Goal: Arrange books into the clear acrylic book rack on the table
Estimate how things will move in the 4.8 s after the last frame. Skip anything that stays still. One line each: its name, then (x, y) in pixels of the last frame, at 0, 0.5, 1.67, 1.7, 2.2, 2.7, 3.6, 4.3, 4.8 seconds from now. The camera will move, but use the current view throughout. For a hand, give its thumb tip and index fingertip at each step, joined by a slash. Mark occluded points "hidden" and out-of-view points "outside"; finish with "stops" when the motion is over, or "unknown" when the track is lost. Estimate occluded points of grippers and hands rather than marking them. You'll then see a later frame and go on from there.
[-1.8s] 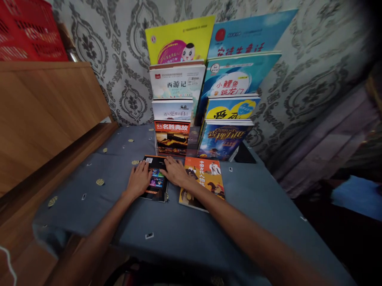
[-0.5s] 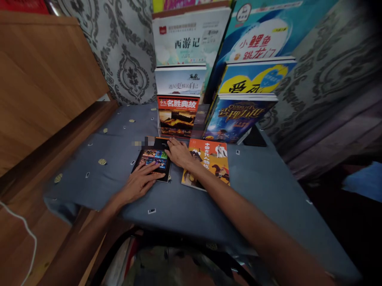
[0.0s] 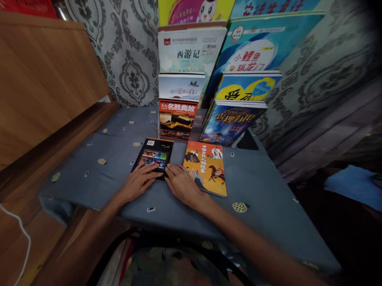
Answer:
black animal book with lion cover: (153, 160) (154, 162) (153, 162) (153, 162) (153, 161) (151, 160) (158, 167) stops
left hand: (154, 179)/(162, 174) (141, 166)/(146, 161) (140, 156)/(140, 152) (140, 155)/(140, 152) (140, 157)/(140, 152) (140, 161)/(140, 153) (142, 160)/(143, 156) (151, 153)/(155, 148) (153, 155)/(160, 150)
right hand: (166, 176)/(163, 169) (162, 186)/(161, 176) (166, 182)/(163, 175) (166, 182)/(163, 175) (168, 180)/(163, 170) (173, 173)/(165, 167) (175, 152)/(176, 144) (169, 156)/(165, 154) (176, 155)/(171, 154)

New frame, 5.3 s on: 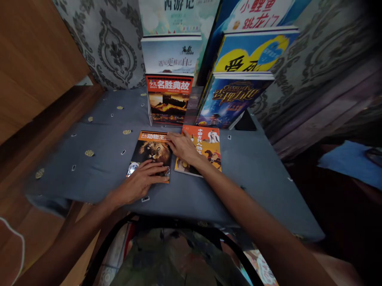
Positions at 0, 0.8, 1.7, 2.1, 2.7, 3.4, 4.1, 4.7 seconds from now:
black animal book with lion cover: (151, 156) (151, 155) (152, 153) (151, 147) stops
left hand: (153, 178)/(170, 179) (136, 143)/(146, 139) (137, 145)/(149, 140) (138, 138)/(149, 134) (146, 135)/(150, 135) (165, 132)/(170, 127) (165, 132)/(172, 127) (163, 151)/(167, 141)
right hand: (169, 141)/(164, 139) (140, 167)/(134, 162) (152, 178)/(145, 172) (153, 168)/(145, 163) (171, 142)/(166, 137) (175, 136)/(170, 131) (176, 136)/(168, 134) (176, 136)/(167, 134)

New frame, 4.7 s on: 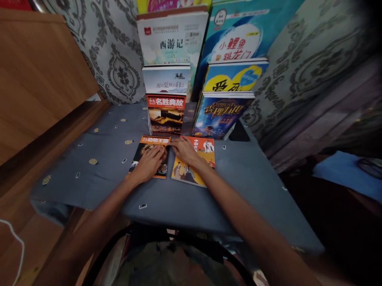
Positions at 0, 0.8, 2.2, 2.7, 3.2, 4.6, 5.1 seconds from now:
black animal book with lion cover: (151, 156) (151, 156) (153, 157) (152, 154) (148, 149) (147, 139) (158, 122)
left hand: (161, 160)/(165, 151) (164, 176)/(160, 163) (145, 144)/(142, 142) (142, 138)/(142, 140) (134, 134)/(137, 133) (128, 131)/(136, 132) (136, 114)/(145, 121)
right hand: (173, 146)/(166, 144) (173, 147)/(166, 145) (168, 151)/(166, 145) (167, 147)/(169, 132) (161, 142)/(162, 142) (165, 144)/(165, 149) (176, 126)/(175, 130)

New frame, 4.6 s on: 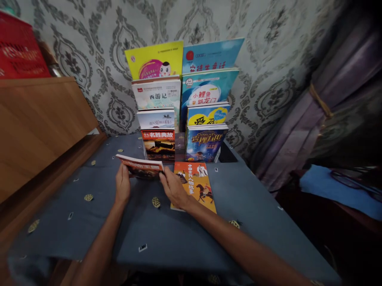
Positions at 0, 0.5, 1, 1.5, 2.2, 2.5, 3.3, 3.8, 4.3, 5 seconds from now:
black animal book with lion cover: (143, 169) (152, 154) (158, 139) (157, 146) stops
left hand: (126, 164)/(133, 163) (133, 149)/(140, 154) (137, 133)/(145, 134) (141, 140)/(144, 146) (144, 143)/(145, 143) (143, 142)/(146, 144) (144, 142)/(146, 145) (145, 143)/(145, 144) (145, 147)/(141, 143) (177, 178)/(178, 171)
right hand: (160, 173)/(161, 178) (168, 156)/(168, 160) (173, 137)/(170, 137) (171, 143)/(169, 147) (175, 146)/(172, 139) (175, 146)/(172, 139) (176, 147)/(172, 138) (174, 148)/(172, 139) (180, 157)/(175, 149) (200, 176)/(197, 170)

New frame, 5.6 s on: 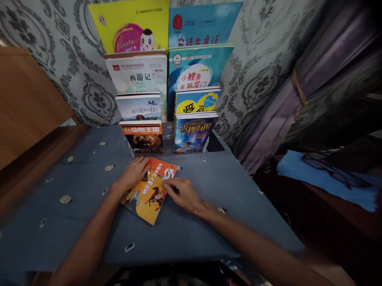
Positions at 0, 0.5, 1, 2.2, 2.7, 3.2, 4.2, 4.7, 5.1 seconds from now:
orange book with horse and ancient figures: (150, 188) (148, 187) (141, 189) (140, 185) (136, 185) (134, 182) stops
left hand: (148, 165)/(151, 161) (174, 183)/(177, 171) (166, 186)/(164, 177) (137, 207)/(134, 187) (145, 213)/(142, 192) (146, 206)/(141, 188) (126, 167)/(127, 161) unknown
right hand: (167, 184)/(162, 184) (179, 168)/(173, 161) (176, 170)/(169, 167) (169, 178)/(163, 172) (159, 172)/(153, 165) (156, 175)/(150, 169) (146, 190)/(143, 180) (147, 190)/(142, 179) (149, 179)/(155, 161)

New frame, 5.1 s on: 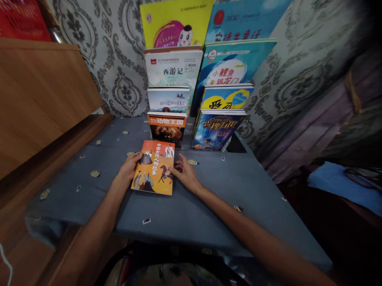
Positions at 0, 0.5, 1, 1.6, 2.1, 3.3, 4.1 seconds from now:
orange book with horse and ancient figures: (154, 167) (157, 168) (158, 165) (164, 139) (165, 108) (164, 123) (169, 127)
right hand: (168, 167)/(174, 153) (170, 167)/(169, 170) (172, 164)/(171, 167) (178, 139)/(177, 141) (182, 111)/(179, 109) (181, 124)/(177, 121) (184, 131)/(182, 130)

